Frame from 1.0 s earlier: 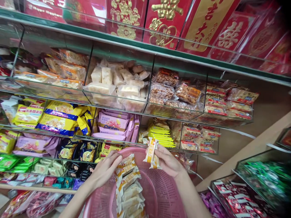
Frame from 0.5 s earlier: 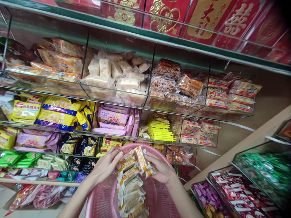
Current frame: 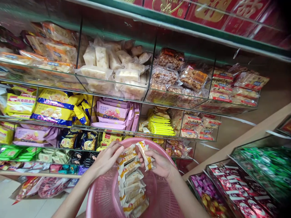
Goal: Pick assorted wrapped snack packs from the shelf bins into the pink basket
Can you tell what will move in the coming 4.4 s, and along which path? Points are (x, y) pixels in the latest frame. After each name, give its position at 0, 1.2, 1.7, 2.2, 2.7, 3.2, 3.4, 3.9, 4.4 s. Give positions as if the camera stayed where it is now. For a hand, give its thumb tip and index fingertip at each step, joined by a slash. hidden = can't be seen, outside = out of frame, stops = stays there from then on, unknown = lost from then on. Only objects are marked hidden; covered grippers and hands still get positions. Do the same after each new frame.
pink plastic basket: (134, 185) (137, 183) (138, 184) (136, 179) (138, 179) (138, 177) (138, 177) (138, 177) (138, 181)
white and orange snack packs: (145, 156) hidden (142, 206) hidden hidden hidden hidden hidden hidden
white and orange snack pack: hidden hidden hidden hidden hidden hidden (143, 121) (152, 120) (148, 147)
left hand: (123, 147)/(124, 151) (121, 149)/(123, 152) (119, 151)/(122, 153) (118, 151)/(121, 152) (120, 149)/(122, 152) (120, 148)/(122, 149) (119, 148)/(122, 149) (121, 146)/(123, 150) (122, 147)/(124, 151)

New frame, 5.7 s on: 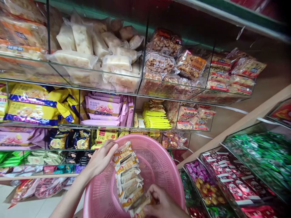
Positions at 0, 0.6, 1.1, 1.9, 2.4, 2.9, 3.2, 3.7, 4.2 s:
pink plastic basket: (135, 182) (134, 181) (134, 178) (135, 176) (133, 175) (133, 175) (133, 176) (132, 180) (133, 182)
white and orange snack pack: (141, 206) (144, 205) (146, 201) (145, 197) (145, 196) (145, 197) (145, 198) (145, 202) (145, 205)
gold-brown snack pack: hidden hidden (141, 116) (155, 111) (154, 107) (156, 106) stops
white and orange snack pack: (136, 121) (136, 121) (136, 121) (136, 121) (136, 121) (136, 121) (136, 121) (135, 123) (147, 135)
left hand: (117, 145)/(119, 150) (116, 145)/(118, 148) (114, 147)/(118, 150) (116, 146)/(118, 150) (114, 145)/(117, 149) (114, 144)/(117, 147) (113, 145)/(116, 148) (110, 147)/(114, 150) (111, 148)/(115, 150)
right hand: (144, 210)/(149, 199) (146, 131)/(144, 125) (140, 117)/(139, 108) (161, 114)/(159, 109) (162, 109)/(159, 108) (140, 118)/(140, 115) (137, 124)/(137, 118) (136, 122)/(136, 116) (152, 133)/(149, 130)

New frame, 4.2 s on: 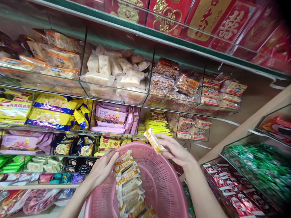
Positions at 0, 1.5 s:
pink plastic basket: (137, 189) (141, 196)
white and orange snack pack: (154, 141) outside
left hand: (118, 154)/(120, 157) (126, 164)/(125, 161)
right hand: (157, 140)/(153, 138) outside

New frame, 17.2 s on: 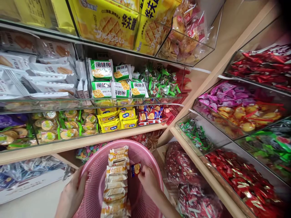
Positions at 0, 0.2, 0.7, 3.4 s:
right hand: (142, 172)/(140, 175) (142, 178)/(138, 178) (140, 185)/(136, 165) (148, 115)/(161, 109)

